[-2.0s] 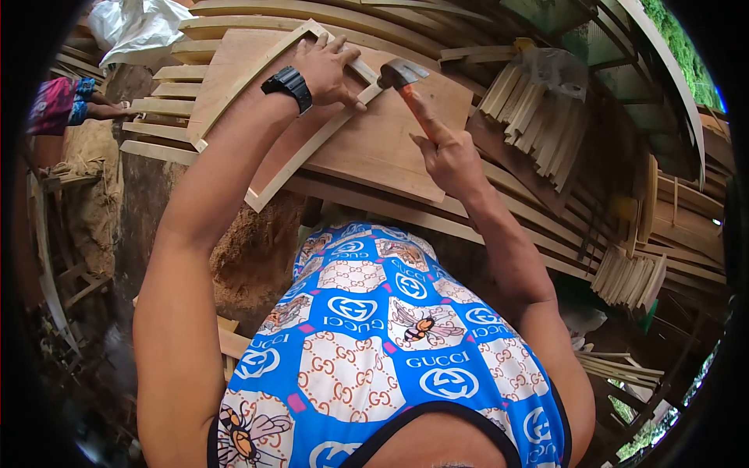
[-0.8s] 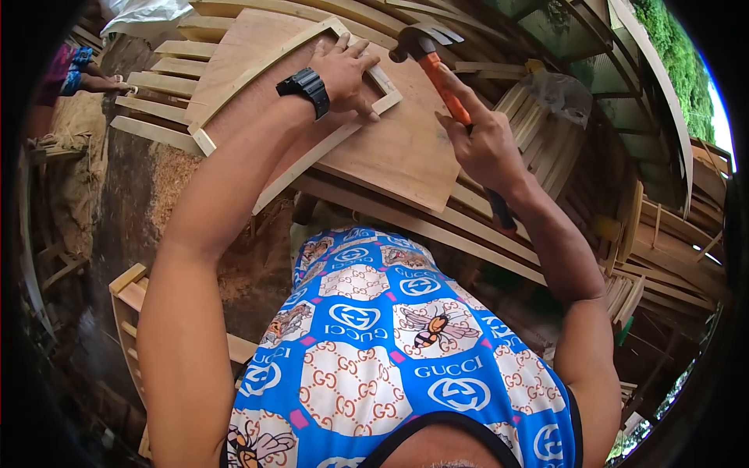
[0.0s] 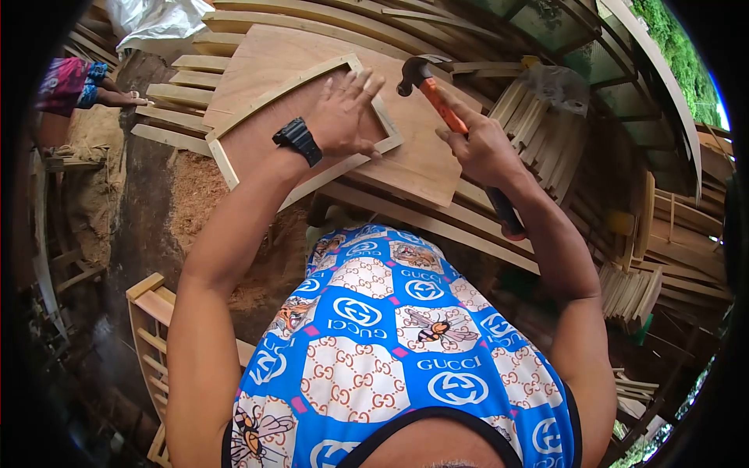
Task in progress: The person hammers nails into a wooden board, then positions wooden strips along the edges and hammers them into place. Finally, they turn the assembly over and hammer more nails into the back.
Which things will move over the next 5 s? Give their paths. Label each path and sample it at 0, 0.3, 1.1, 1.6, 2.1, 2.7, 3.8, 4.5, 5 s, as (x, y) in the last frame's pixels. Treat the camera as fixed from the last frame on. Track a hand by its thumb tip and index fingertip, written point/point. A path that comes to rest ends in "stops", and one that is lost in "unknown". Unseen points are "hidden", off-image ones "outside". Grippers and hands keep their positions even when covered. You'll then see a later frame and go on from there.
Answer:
claw hammer with orange and black handle: (461, 131) (448, 120) (451, 118) (437, 117) (447, 141) (422, 63) (436, 88) (434, 85) (437, 104)
left hand: (370, 149)/(377, 80) (377, 144)/(353, 74) unknown
right hand: (448, 133)/(440, 88) (434, 123)/(421, 81) (429, 121)/(415, 78) (431, 131)/(416, 84) (441, 146)/(421, 97) (401, 65)/(389, 27) (414, 85)/(393, 49) (423, 87)/(394, 49) (421, 102)/(403, 60)

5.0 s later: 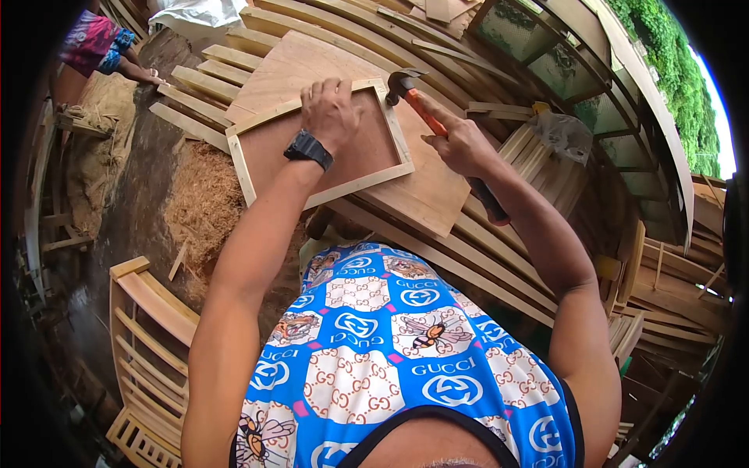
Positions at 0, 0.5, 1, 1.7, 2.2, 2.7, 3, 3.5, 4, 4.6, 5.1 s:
claw hammer with orange and black handle: (446, 137) (420, 123) (424, 118) (414, 120) (393, 115) (402, 104) (412, 111) (439, 119) (393, 113) (422, 96) (433, 111)
plywood panel framed with wooden strips: (320, 149) (319, 151) (320, 151) (320, 150) (326, 148) (337, 148) (338, 146) (360, 142) (355, 145) (377, 143) (388, 140)
left hand: (368, 111)/(353, 84) (341, 91)/(337, 91) (343, 92)/(338, 91) (340, 94)/(335, 90) (322, 101)/(315, 96) (336, 99)/(327, 94) (337, 100)/(328, 94) (345, 91)/(336, 68) (319, 100)/(316, 90) (345, 100)/(338, 91) (359, 96)/(348, 87)
right hand: (432, 133)/(421, 91) (404, 118)/(414, 84) (404, 123)/(409, 86) (404, 122)/(402, 83) (388, 128)/(361, 92) (396, 111)/(375, 70) (402, 120)/(390, 83) (429, 124)/(420, 81) (384, 119)/(357, 80) (410, 105)/(373, 71) (422, 118)/(408, 76)

